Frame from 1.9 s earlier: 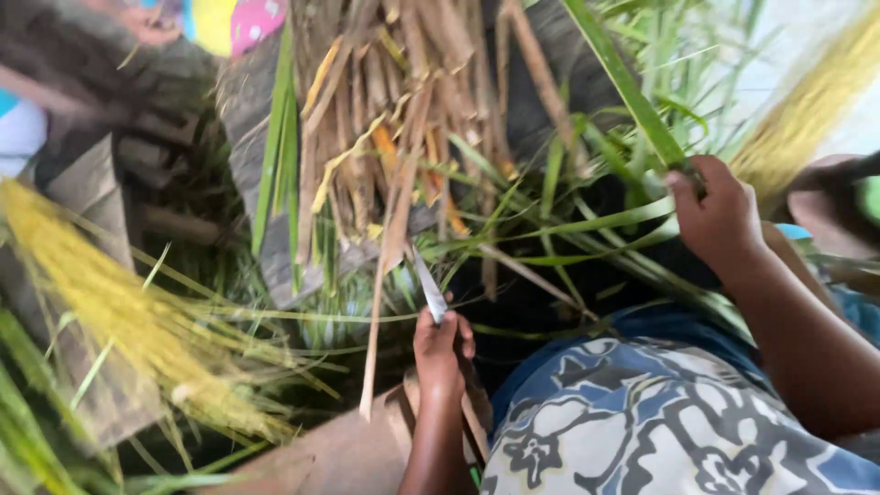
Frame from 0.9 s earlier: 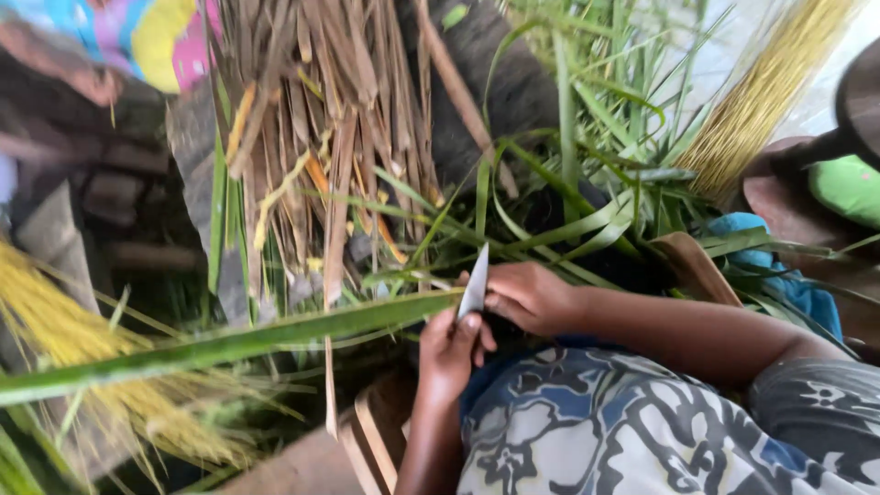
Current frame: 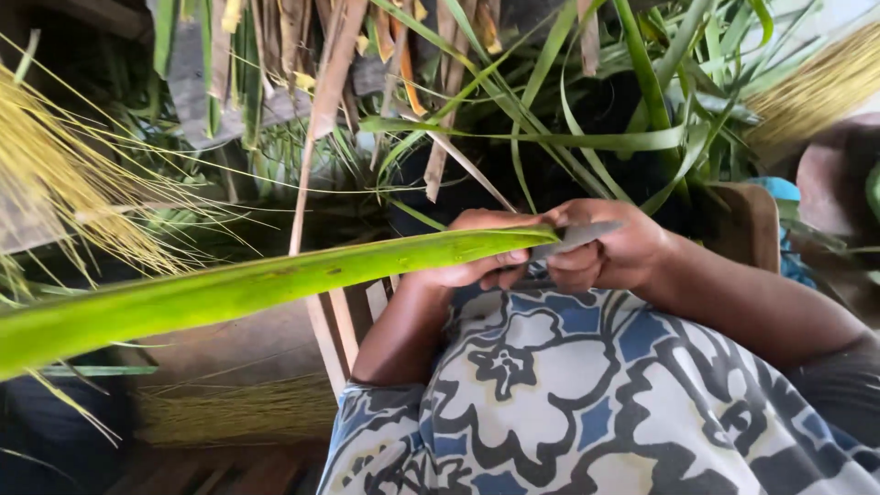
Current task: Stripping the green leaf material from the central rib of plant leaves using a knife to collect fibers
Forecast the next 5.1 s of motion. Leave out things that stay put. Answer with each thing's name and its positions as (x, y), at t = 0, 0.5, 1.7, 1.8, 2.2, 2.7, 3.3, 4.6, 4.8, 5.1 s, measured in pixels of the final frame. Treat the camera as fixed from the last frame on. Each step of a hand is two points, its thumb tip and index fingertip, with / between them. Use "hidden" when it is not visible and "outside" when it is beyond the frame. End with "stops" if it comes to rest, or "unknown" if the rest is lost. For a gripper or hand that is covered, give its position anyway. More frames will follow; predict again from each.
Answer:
knife with wrapped handle: (547, 247) (543, 209) (513, 198) (510, 197) (434, 169) (503, 195) (467, 169) (490, 161) (480, 164) (505, 192)
long green palm leaf with central rib: (275, 281) (382, 93) (414, 84) (413, 87) (352, 108) (426, 97) (410, 100) (474, 94) (465, 101) (472, 96)
left hand: (523, 254)/(542, 219) (524, 231)/(533, 185) (517, 214)/(513, 162) (512, 214)/(510, 163) (447, 182)/(428, 132) (510, 212)/(512, 167) (470, 187)/(471, 139) (486, 176)/(495, 135) (481, 178)/(488, 136) (503, 205)/(515, 164)
right hand: (562, 225)/(589, 248) (552, 222)/(567, 243) (546, 181)/(534, 186) (544, 182)/(532, 185) (543, 191)/(531, 197) (526, 201)/(527, 193) (555, 204)/(588, 223) (571, 240)/(583, 269) (558, 258)/(563, 274) (519, 206)/(523, 195)

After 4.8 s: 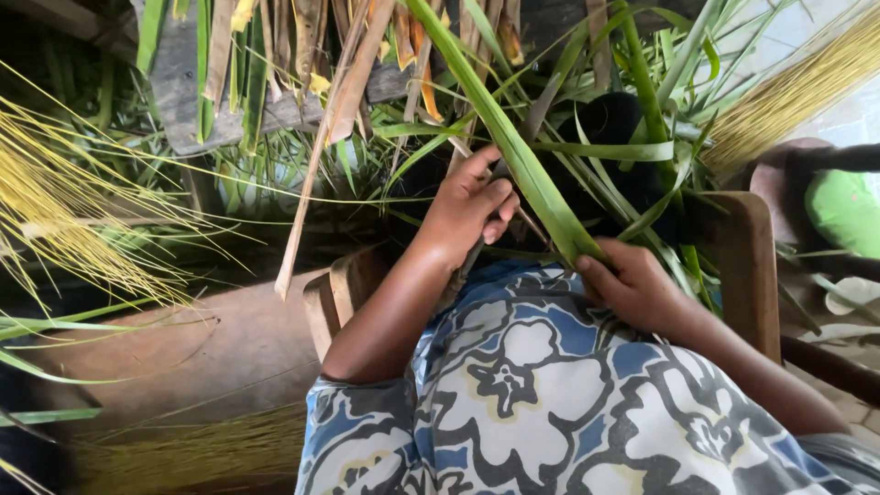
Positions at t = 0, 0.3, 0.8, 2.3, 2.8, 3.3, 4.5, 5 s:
knife with wrapped handle: (503, 170) (528, 197) (520, 188) (386, 135) (251, 139) (213, 138) (504, 187) (499, 211)
long green palm leaf with central rib: (488, 110) (500, 104) (491, 103) (438, 129) (544, 124) (676, 96) (441, 53) (404, 92)
left hand: (505, 185)/(511, 144) (527, 210)/(538, 170) (521, 201)/(524, 152) (392, 139)/(380, 104) (258, 140)/(230, 98) (218, 137)/(176, 91) (501, 201)/(500, 133) (493, 223)/(520, 159)
right hand: (582, 261)/(585, 277) (547, 210)/(547, 200) (560, 215)/(562, 243) (648, 268)/(650, 279) (834, 156)/(801, 197) outside (543, 164)/(529, 151) (534, 188)/(521, 181)

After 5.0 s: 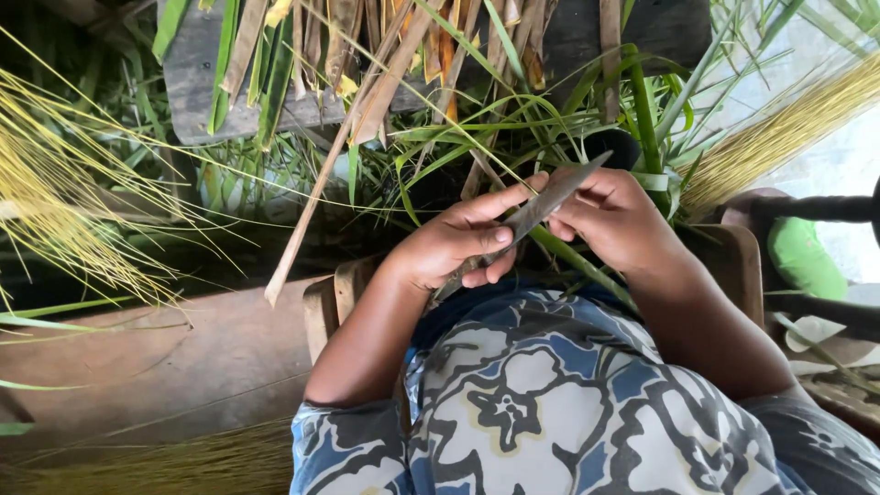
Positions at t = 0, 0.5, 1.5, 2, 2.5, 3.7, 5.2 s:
knife with wrapped handle: (517, 226) (512, 197) (437, 157) (411, 141) (374, 154) (578, 223) (569, 231)
long green palm leaf with central rib: (433, 107) (469, 103) (492, 164) (514, 165) (646, 131) (465, 55) (460, 121)
left hand: (511, 236)/(539, 178) (503, 209)/(513, 158) (440, 168)/(440, 119) (413, 151)/(407, 111) (373, 149)/(357, 117) (571, 240)/(586, 187) (558, 242)/(596, 195)
right hand: (549, 207)/(538, 199) (549, 207)/(542, 196) (625, 287)/(620, 284) (717, 282)/(706, 279) outside (615, 231)/(600, 212) (606, 217)/(597, 227)

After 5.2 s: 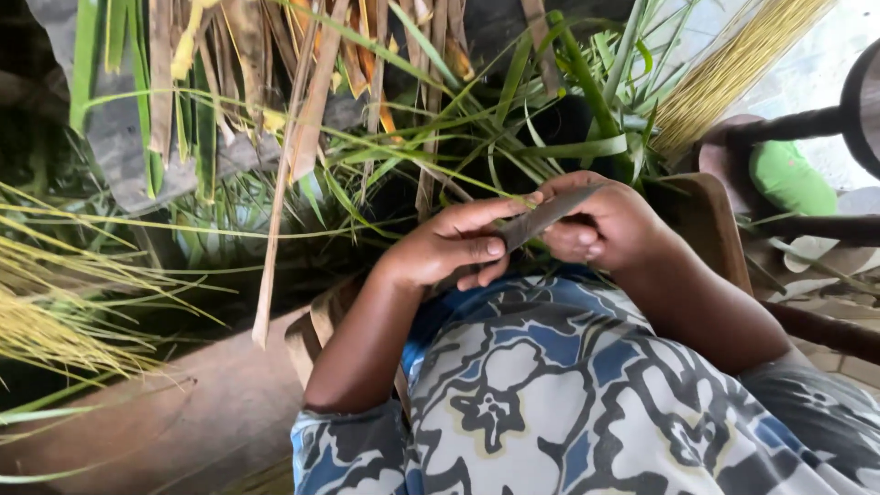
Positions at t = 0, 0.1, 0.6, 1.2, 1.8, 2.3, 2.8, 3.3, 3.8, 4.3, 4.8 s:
knife with wrapped handle: (512, 234) (512, 230) (488, 194) (431, 168) (399, 159) (363, 144) (330, 138) (303, 128) (265, 150) (484, 193) (489, 194)
long green palm leaf with central rib: (378, 144) (398, 150) (446, 88) (450, 116) (492, 140) (511, 142) (513, 141) (521, 176) (555, 201) (512, 59) (462, 101)
left hand: (503, 247)/(530, 192) (505, 244)/(530, 189) (482, 207)/(493, 146) (429, 183)/(431, 117) (394, 172)/(390, 104) (364, 155)/(346, 95) (331, 145)/(305, 89) (305, 142)/(274, 91) (257, 150)/(217, 127) (482, 207)/(482, 144) (487, 215)/(494, 152)
right hand: (547, 210)/(540, 223) (547, 207)/(541, 222) (544, 212)/(535, 223) (577, 257)/(569, 269) (641, 288)/(643, 301) (680, 304)/(680, 318) (722, 299)/(718, 310) (801, 336)/(800, 345) (879, 278)/(868, 290) (574, 181)/(568, 174) (538, 200)/(535, 192)

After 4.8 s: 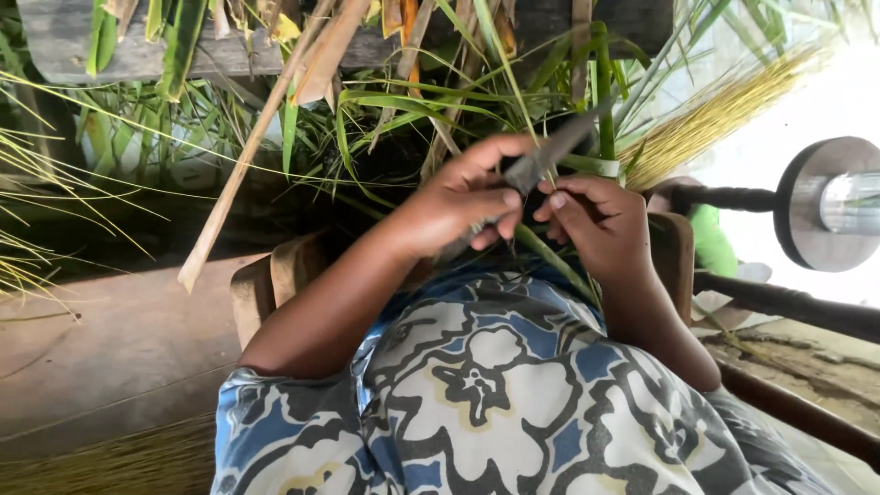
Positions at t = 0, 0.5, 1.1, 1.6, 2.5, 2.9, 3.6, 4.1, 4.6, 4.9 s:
knife with wrapped handle: (520, 176) (527, 212) (512, 170) (494, 165) (508, 184) (513, 190) (518, 191) (528, 195) (515, 186) (483, 152)
long green palm leaf with central rib: (509, 76) (521, 84) (493, 50) (500, 53) (482, 60) (484, 64) (490, 75) (500, 78) (490, 67) (487, 91)
left hand: (512, 197)/(535, 135) (526, 225)/(563, 165) (504, 190)/(525, 124) (491, 185)/(513, 112) (508, 201)/(533, 131) (512, 207)/(543, 136) (518, 211)/(544, 146) (530, 210)/(544, 150) (513, 201)/(527, 138) (486, 165)/(492, 97)
right hand: (555, 196)/(552, 188) (566, 190)/(555, 188) (560, 209)/(555, 203) (567, 199)/(557, 189) (570, 186)/(562, 174) (553, 161)/(540, 167) (553, 171)/(550, 164) (551, 180)/(545, 182) (550, 196)/(550, 188) (565, 219)/(563, 210)

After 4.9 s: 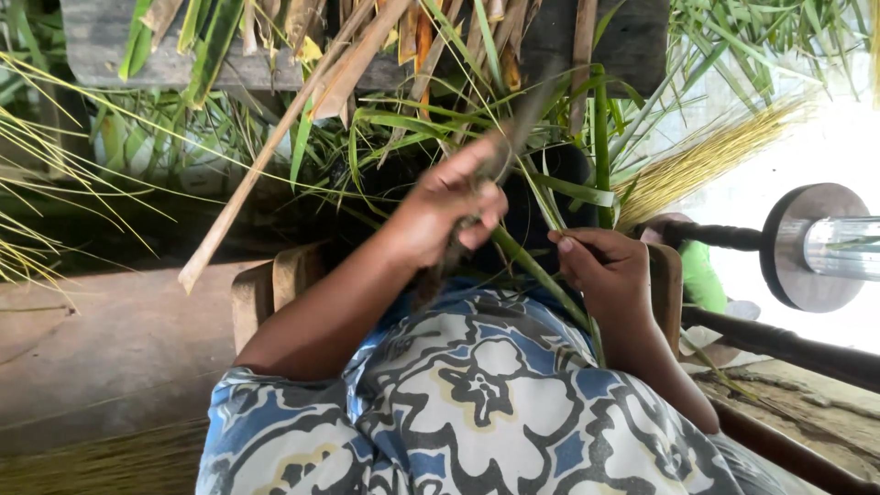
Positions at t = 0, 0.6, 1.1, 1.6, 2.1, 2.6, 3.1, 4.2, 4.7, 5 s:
knife with wrapped handle: (488, 172) (486, 176) (461, 152) (401, 117) (342, 106) (528, 241) (498, 206) (512, 214) (464, 174) (511, 231)
long green palm leaf with central rib: (495, 117) (505, 124) (523, 174) (536, 185) (539, 224) (510, 117) (491, 123) (508, 113) (503, 127) (495, 120)
left hand: (491, 184)/(499, 122) (491, 190)/(504, 128) (465, 166)/(475, 106) (407, 123)/(406, 63) (350, 93)/(335, 54) (520, 254)/(551, 197) (497, 219)/(517, 161) (509, 224)/(532, 168) (470, 183)/(482, 127) (505, 245)/(539, 192)
right hand: (563, 241)/(561, 232) (585, 278)/(583, 270) (622, 351)/(616, 348) (656, 359)/(644, 355) (758, 327)/(748, 342) (563, 232)/(562, 223) (555, 224)/(552, 214) (551, 229)/(552, 229) (557, 233)/(554, 227) (548, 216)/(546, 207)

